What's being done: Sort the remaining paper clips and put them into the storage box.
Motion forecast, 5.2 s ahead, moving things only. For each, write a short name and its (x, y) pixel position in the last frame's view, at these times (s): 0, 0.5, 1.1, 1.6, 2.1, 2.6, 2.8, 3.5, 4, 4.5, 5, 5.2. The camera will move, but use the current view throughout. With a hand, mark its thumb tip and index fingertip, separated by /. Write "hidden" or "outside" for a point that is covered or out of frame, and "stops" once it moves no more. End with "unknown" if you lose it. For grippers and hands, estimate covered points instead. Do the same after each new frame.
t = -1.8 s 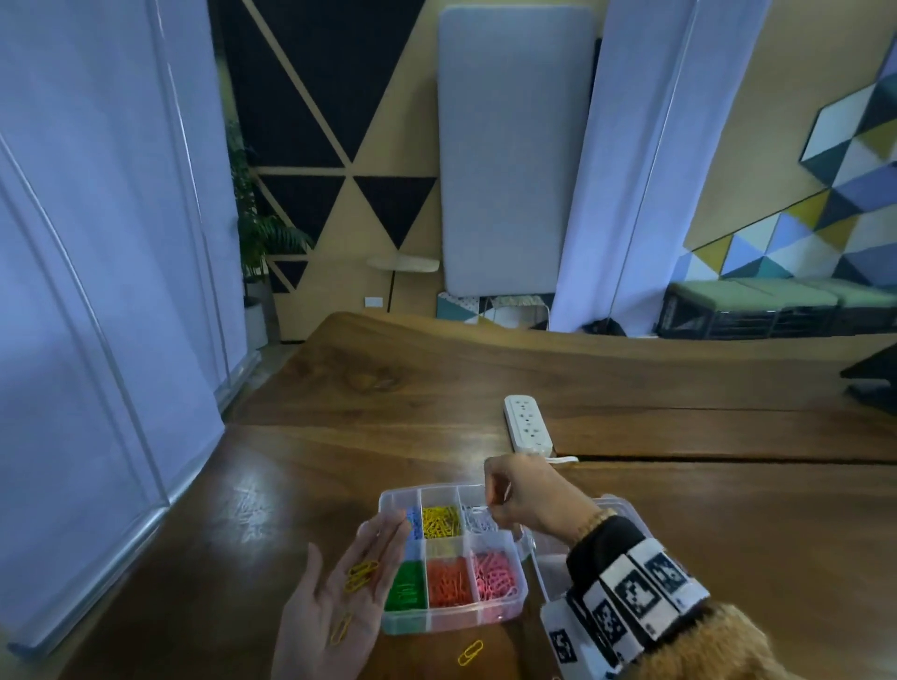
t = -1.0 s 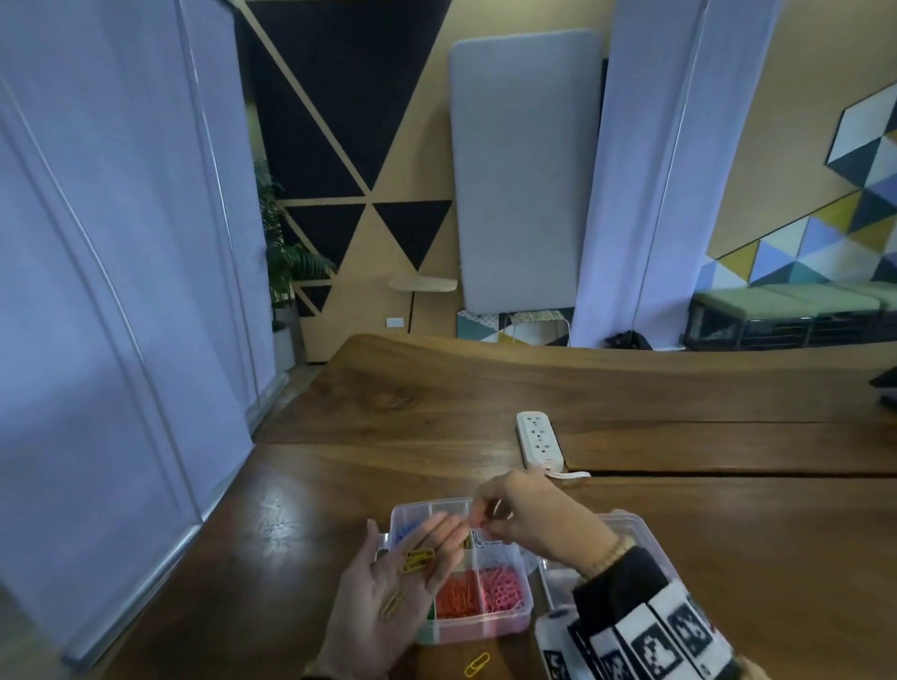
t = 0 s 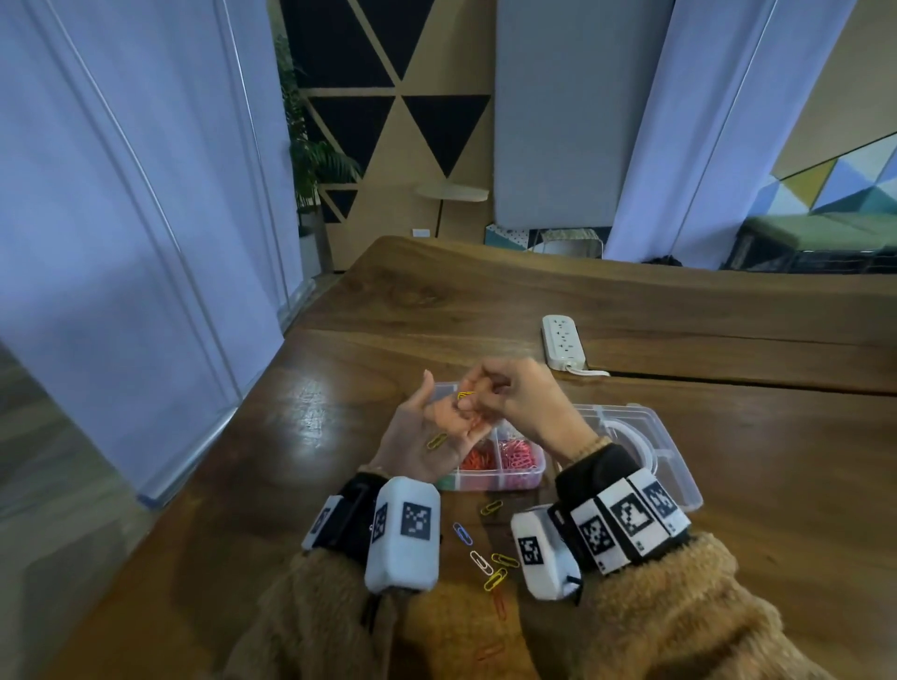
small bunch of yellow paper clips: (451, 416) (446, 453) (497, 394) hidden hidden hidden hidden hidden hidden hidden hidden hidden
bunch of mixed-color paper clips: (493, 565) (493, 565) (493, 565) (493, 565) (493, 565) (493, 565) (493, 565) (498, 573) (504, 595) (497, 575) (488, 572) (480, 566)
left hand: (428, 374)/(493, 385) (418, 393)/(489, 417) (432, 424)/(445, 391) (449, 420)/(440, 399) (471, 418)/(476, 414) (477, 492)/(471, 476) (460, 583)/(456, 507) (483, 661)/(465, 539) (478, 591)/(475, 519) (487, 568)/(488, 547) (488, 579)/(485, 562) (474, 569)/(465, 547)
right hand: (463, 399)/(461, 393) (452, 451)/(442, 446) (493, 396)/(498, 397) (486, 387)/(479, 389) (521, 418)/(517, 419) (584, 594)/(554, 511) (573, 597)/(541, 515) (525, 547)/(485, 508) (554, 651)/(520, 539) (504, 603)/(488, 551) (492, 597)/(477, 539) (489, 580)/(483, 541)

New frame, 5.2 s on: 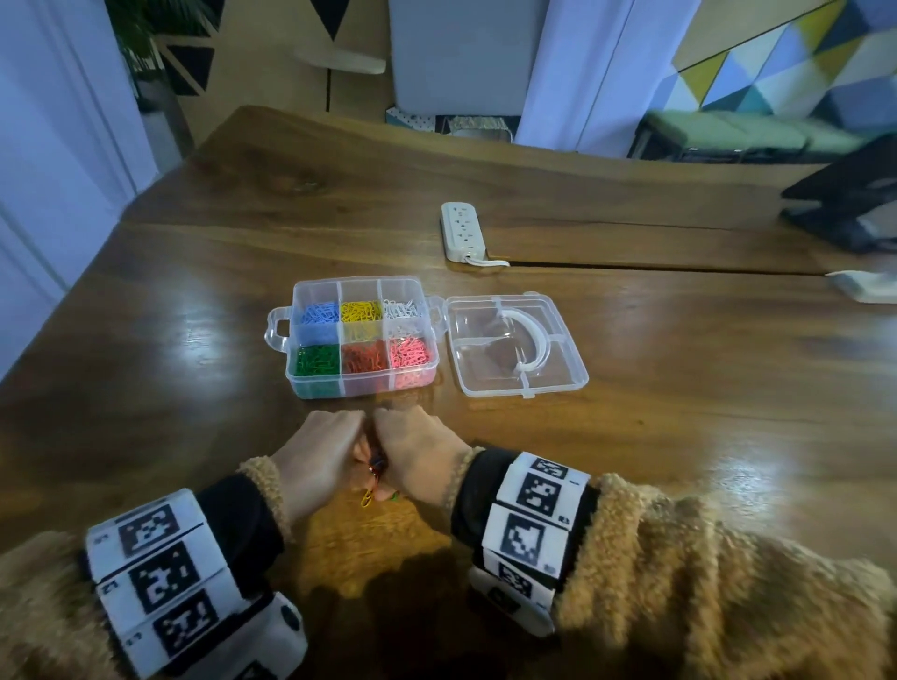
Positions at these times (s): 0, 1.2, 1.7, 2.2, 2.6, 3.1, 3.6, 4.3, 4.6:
bunch of mixed-color paper clips: (374, 468) (320, 421) (320, 406) (307, 391) (306, 388) (341, 413) (360, 392) (356, 375) (345, 381)
left hand: (373, 471)/(362, 451) (346, 365)/(361, 359) (335, 364)/(359, 346) (304, 353)/(339, 333) (297, 351)/(333, 333) (334, 374)/(374, 358) (351, 351)/(395, 338) (315, 319)/(390, 321) (316, 324)/(376, 325)
right hand: (379, 482)/(373, 444) (331, 393)/(314, 388) (336, 383)/(325, 372) (385, 487)/(359, 482) (371, 483)/(344, 459) (415, 428)/(408, 411) (412, 404)/(393, 402) (392, 352)/(371, 324) (362, 363)/(352, 343)

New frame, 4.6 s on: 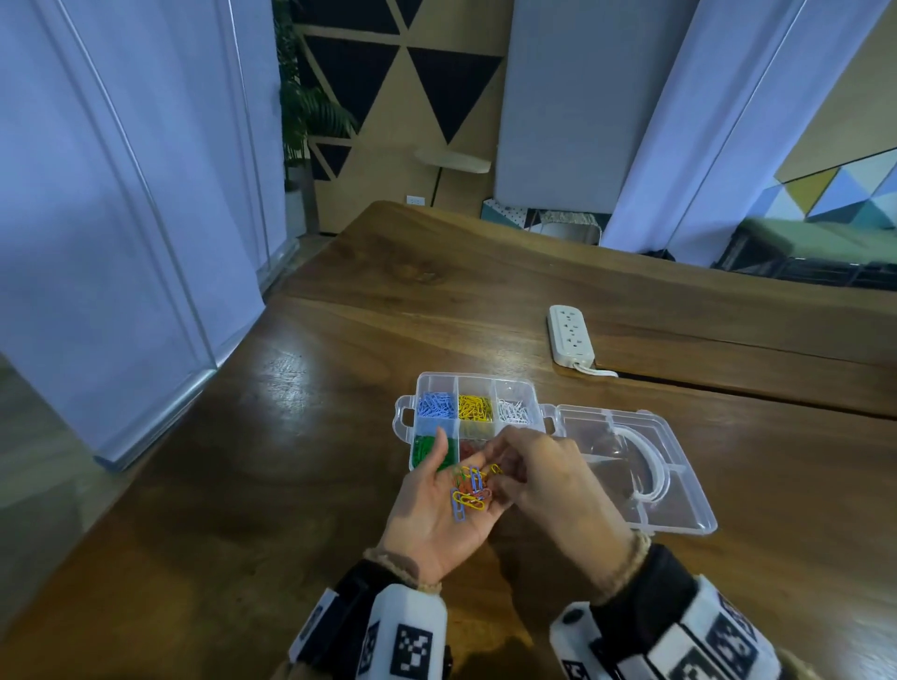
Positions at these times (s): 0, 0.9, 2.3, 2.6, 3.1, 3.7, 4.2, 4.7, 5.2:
bunch of mixed-color paper clips: (471, 489) (466, 492) (461, 487) (460, 489) (466, 501) (467, 499) (456, 501) (441, 490) (453, 493)
cluster of yellow paper clips: hidden hidden (490, 466) (484, 481) (492, 491) (491, 490) (507, 372) hidden hidden
pink paper clips: hidden hidden hidden hidden hidden hidden (478, 487) (463, 473) (469, 470)
left hand: (448, 427)/(510, 440) (456, 436)/(506, 432) (444, 430)/(506, 443) (445, 431)/(506, 437) (453, 438)/(515, 451) (455, 447)/(506, 444) (464, 452)/(512, 457) (431, 427)/(492, 440) (419, 421)/(486, 423)
right hand: (488, 473)/(480, 451) (477, 459)/(482, 455) (494, 470)/(480, 457) (487, 485)/(457, 465) (490, 497)/(470, 477) (490, 492)/(482, 467) (505, 384)/(509, 374) (489, 387)/(482, 386) (477, 465)/(470, 451)

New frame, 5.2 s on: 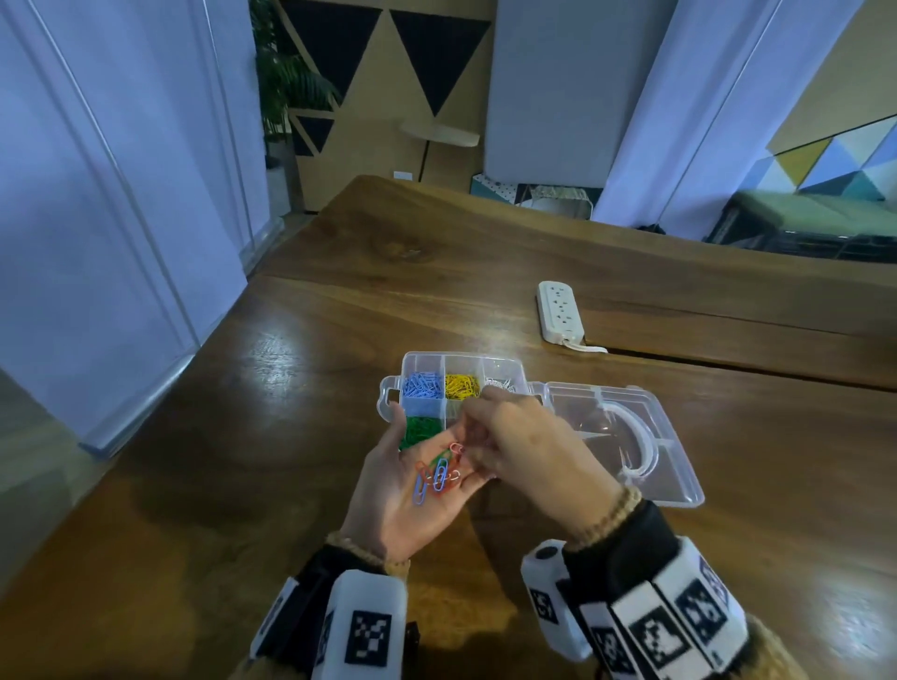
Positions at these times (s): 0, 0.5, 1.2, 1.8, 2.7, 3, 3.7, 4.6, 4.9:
bunch of mixed-color paper clips: (439, 474) (436, 479) (392, 461) (390, 462) (406, 455) (424, 464) (435, 491) (374, 465) (380, 464)
pink paper clips: (455, 450) (487, 427) hidden hidden hidden hidden hidden hidden hidden
left hand: (403, 402)/(472, 402) (448, 415)/(495, 427) (404, 408)/(442, 390) (405, 407)/(436, 391) (359, 398)/(446, 409) (378, 400)/(471, 408) (407, 417)/(461, 411) (399, 404)/(436, 407) (406, 405)/(442, 413)
right hand: (463, 445)/(455, 431) (490, 435)/(481, 426) (514, 412)/(504, 407) (505, 430)/(503, 428) (515, 375)/(502, 378) (438, 454)/(420, 432) (431, 474)/(410, 467) (465, 359)/(462, 352) (432, 367)/(432, 367)

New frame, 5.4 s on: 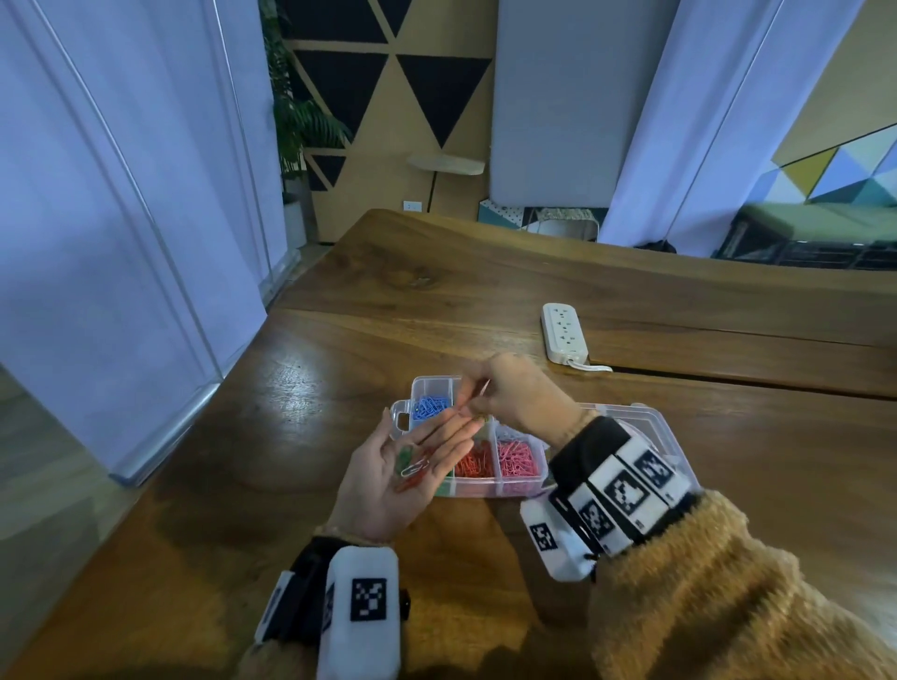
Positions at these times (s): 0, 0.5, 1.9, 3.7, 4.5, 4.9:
bunch of mixed-color paper clips: (412, 468) (436, 443) (454, 448) (451, 432) (458, 439) (461, 443)
white paper clip: (413, 467) (437, 446) (452, 451) hidden hidden (471, 442)
left hand: (392, 411)/(458, 421) (428, 387)/(477, 410) (463, 399)/(493, 397) (418, 370)/(469, 389) (445, 386)/(518, 414) (468, 401)/(506, 407)
right hand: (465, 401)/(459, 404) (464, 428)/(464, 422) (475, 420)/(474, 414) (467, 428)/(455, 427) (466, 432)/(460, 429) (491, 400)/(486, 403)

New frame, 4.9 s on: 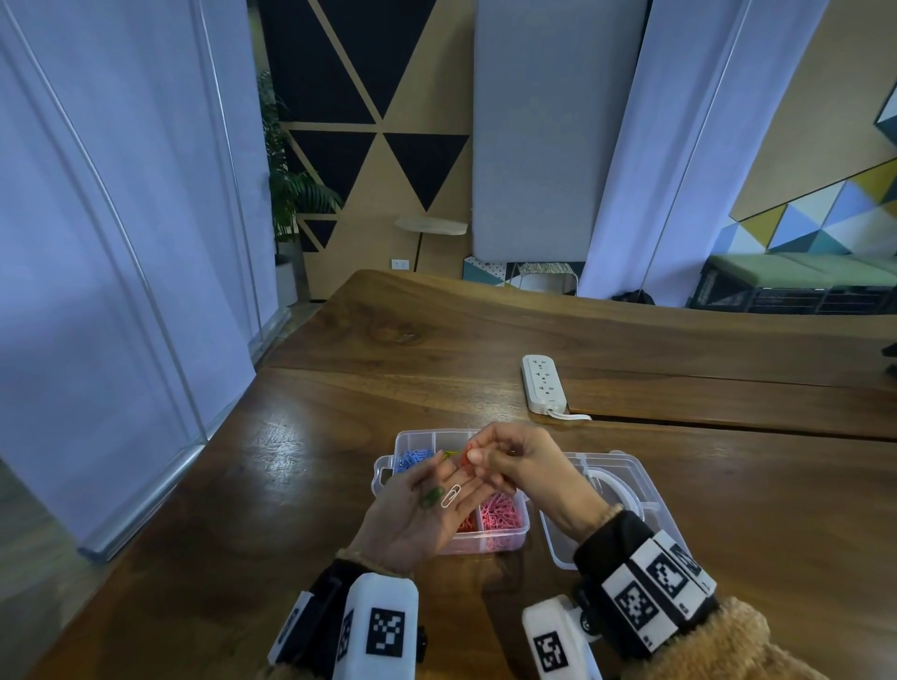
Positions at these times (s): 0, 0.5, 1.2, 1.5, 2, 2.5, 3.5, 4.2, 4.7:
bunch of mixed-color paper clips: (442, 496) (422, 492) (396, 486) (405, 481) (404, 499) hidden hidden hidden hidden
white paper clip: (451, 495) (432, 487) (407, 476) (418, 468) (477, 452) hidden hidden hidden hidden
left hand: (447, 454)/(484, 459) (410, 502)/(419, 446) (379, 445)/(432, 449) (357, 441)/(438, 446) (384, 444)/(448, 463) (412, 504)/(422, 449) (408, 452)/(460, 466) (369, 469)/(374, 452) (404, 507)/(393, 472)
right hand: (468, 453)/(464, 455) (500, 450)/(493, 454) (455, 470)/(454, 479) (467, 472)/(457, 478) (449, 455)/(447, 456) (522, 458)/(514, 460) (430, 501)/(428, 493) (507, 465)/(501, 461) (517, 514)/(531, 481)

